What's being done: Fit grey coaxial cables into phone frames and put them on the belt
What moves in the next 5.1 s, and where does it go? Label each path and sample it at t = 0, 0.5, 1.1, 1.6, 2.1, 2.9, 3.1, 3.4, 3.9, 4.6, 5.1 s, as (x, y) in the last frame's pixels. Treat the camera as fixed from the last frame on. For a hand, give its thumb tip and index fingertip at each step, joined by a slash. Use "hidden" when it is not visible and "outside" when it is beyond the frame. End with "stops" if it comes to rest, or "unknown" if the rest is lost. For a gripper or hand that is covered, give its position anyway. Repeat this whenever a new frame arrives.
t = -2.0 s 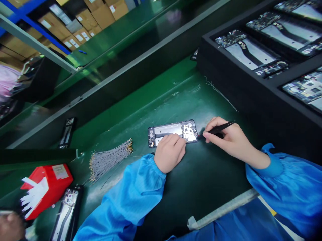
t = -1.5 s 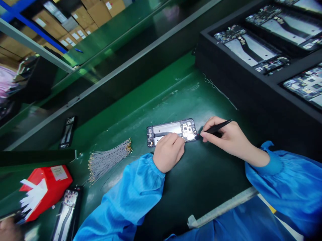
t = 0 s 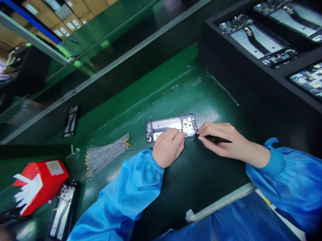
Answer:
black tweezers: (215, 139) (202, 129) (202, 129) (198, 127) (197, 129) (198, 128) (196, 128) (195, 129) (192, 128) (186, 130) (189, 130)
left hand: (183, 139)/(183, 140) (182, 134)/(182, 135) (183, 142)/(191, 137) (183, 141)/(191, 138) (184, 143)/(192, 138) (179, 140)/(187, 138) (178, 140)/(186, 138) (178, 141)/(186, 139) (177, 141)/(185, 140) (176, 140)/(183, 141) (175, 137)/(179, 139)
right hand: (201, 140)/(201, 142) (196, 132)/(194, 131) (197, 131)/(195, 130) (196, 130)/(192, 126) (196, 130)/(192, 128) (195, 132)/(193, 126) (194, 132)/(191, 126) (193, 132)/(190, 127) (190, 132)/(188, 126) (185, 134)/(184, 125) (181, 137)/(184, 128)

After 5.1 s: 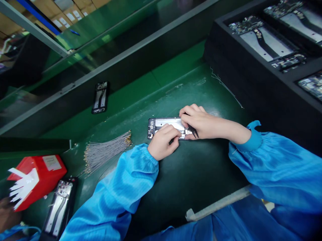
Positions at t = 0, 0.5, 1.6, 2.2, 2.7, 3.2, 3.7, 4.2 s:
black tweezers: (192, 130) (191, 132) (184, 113) (183, 115) (181, 115) (180, 117) (177, 136) (178, 133)
open phone frame: (172, 129) (170, 129) (189, 44) stops
open phone frame: (101, 97) (101, 97) (111, 92) (114, 90) (124, 91) (154, 104) (177, 121) (182, 132)
left hand: (177, 136)/(182, 139) (177, 136)/(181, 138) (117, 107)/(103, 102) (124, 101)/(109, 96) (130, 103)/(116, 96) (150, 122)/(140, 104) (152, 148)/(152, 149) (159, 139)/(160, 141)
right hand: (183, 136)/(187, 128) (183, 136)/(186, 128) (177, 109)/(182, 101) (177, 112)/(180, 108) (176, 114)/(177, 112) (174, 119)/(173, 114) (168, 141)/(170, 132) (166, 136)/(162, 135)

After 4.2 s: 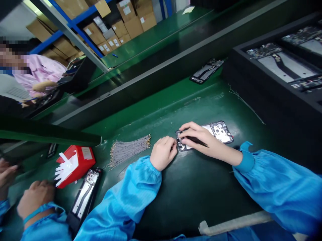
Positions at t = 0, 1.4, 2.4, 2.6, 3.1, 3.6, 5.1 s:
black tweezers: (195, 140) (192, 138) (224, 132) (227, 139) (225, 144) (224, 145) (206, 139)
open phone frame: (205, 136) (200, 134) (190, 138) (186, 138) (186, 137) (186, 137) (187, 140)
grey coaxial cable: (177, 141) (177, 143) (190, 163) (191, 159) (200, 152) (200, 152) hidden
left hand: (175, 145)/(176, 147) (175, 145)/(175, 147) (184, 157)/(182, 159) (189, 157)/(188, 157) (196, 153)/(195, 155) (196, 153)/(195, 155) (198, 147)/(198, 149)
right hand: (184, 142)/(180, 141) (184, 141)/(183, 142) (215, 137)/(214, 138) (214, 146)/(210, 143) (211, 150)/(210, 148) (210, 151)/(208, 150) (204, 146)/(196, 138)

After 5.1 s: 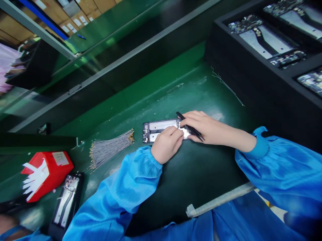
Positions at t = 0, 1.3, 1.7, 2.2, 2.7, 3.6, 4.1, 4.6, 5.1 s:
black tweezers: (190, 127) (187, 126) (185, 125) (187, 124) (185, 124) (183, 124) (179, 125) stops
left hand: (183, 136)/(183, 137) (183, 147)/(188, 141) (184, 145)/(188, 141) (172, 141)/(180, 140) (173, 141)/(181, 140) (172, 142)/(178, 142) (172, 142)/(178, 144) (170, 137)/(173, 139) (169, 141)/(174, 144)
right hand: (189, 135)/(181, 128) (190, 134)/(179, 126) (190, 134)/(178, 126) (189, 135)/(179, 125) (188, 135)/(179, 126) (183, 135)/(177, 124) (182, 135)/(175, 125) stops

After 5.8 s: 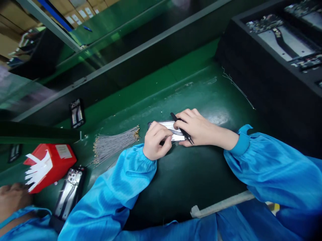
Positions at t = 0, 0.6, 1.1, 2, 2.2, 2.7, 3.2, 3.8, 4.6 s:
black tweezers: (182, 129) (183, 109) (181, 109) (170, 131) (172, 129) (168, 127) (172, 124) (172, 125) (170, 137)
open phone frame: (171, 131) (216, 46) stops
open phone frame: (76, 113) (76, 109) (90, 99) (185, 127) (187, 127) (186, 126) stops
grey coaxial cable: hidden hidden hidden (138, 134) (147, 135) (157, 132) (158, 134) (158, 135) (159, 138)
left hand: (171, 136)/(173, 136) (95, 110)/(87, 108) (101, 102)/(95, 101) (137, 135)/(139, 138) (149, 135)/(150, 136) (156, 136)/(159, 136) (156, 136)/(156, 139) (157, 136)/(157, 141) (158, 137)/(158, 142)
right hand: (179, 137)/(177, 124) (179, 113)/(178, 108) (179, 112)/(177, 108) (167, 142)/(165, 129) (169, 142)/(166, 128) (164, 131)/(161, 132) (169, 129)/(165, 128) (169, 129)/(165, 129) (168, 138)/(163, 140)

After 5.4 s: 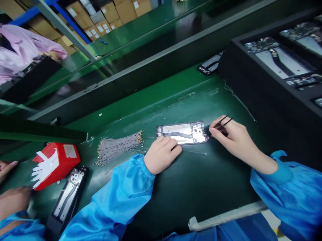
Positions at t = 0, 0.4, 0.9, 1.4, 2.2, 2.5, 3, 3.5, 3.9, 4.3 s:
black tweezers: (221, 125) (225, 139) (223, 140) (223, 141) (224, 141) (223, 142) (220, 152) (194, 131) stops
open phone frame: (182, 134) (178, 134) (178, 134) (178, 134) (178, 134) (178, 134) (178, 134) (173, 135) stops
grey coaxial cable: (190, 151) (197, 146) (197, 146) (197, 146) (197, 146) (197, 146) (196, 146) hidden hidden hidden
left hand: (179, 149)/(177, 150) (191, 144)/(191, 147) (193, 147)/(192, 150) (193, 148)/(191, 150) (192, 148)/(191, 151) (193, 148)/(192, 151) (193, 147)/(191, 150) (187, 140)/(187, 143) (186, 143)/(191, 142) (186, 147)/(191, 146)
right hand: (213, 130)/(212, 131) (212, 143)/(212, 141) (210, 145)/(207, 142) (210, 146)/(206, 142) (210, 146)/(206, 143) (209, 146)/(207, 144) (208, 152)/(205, 153) (192, 139)/(186, 133) (196, 138)/(186, 133) (196, 138)/(187, 132)

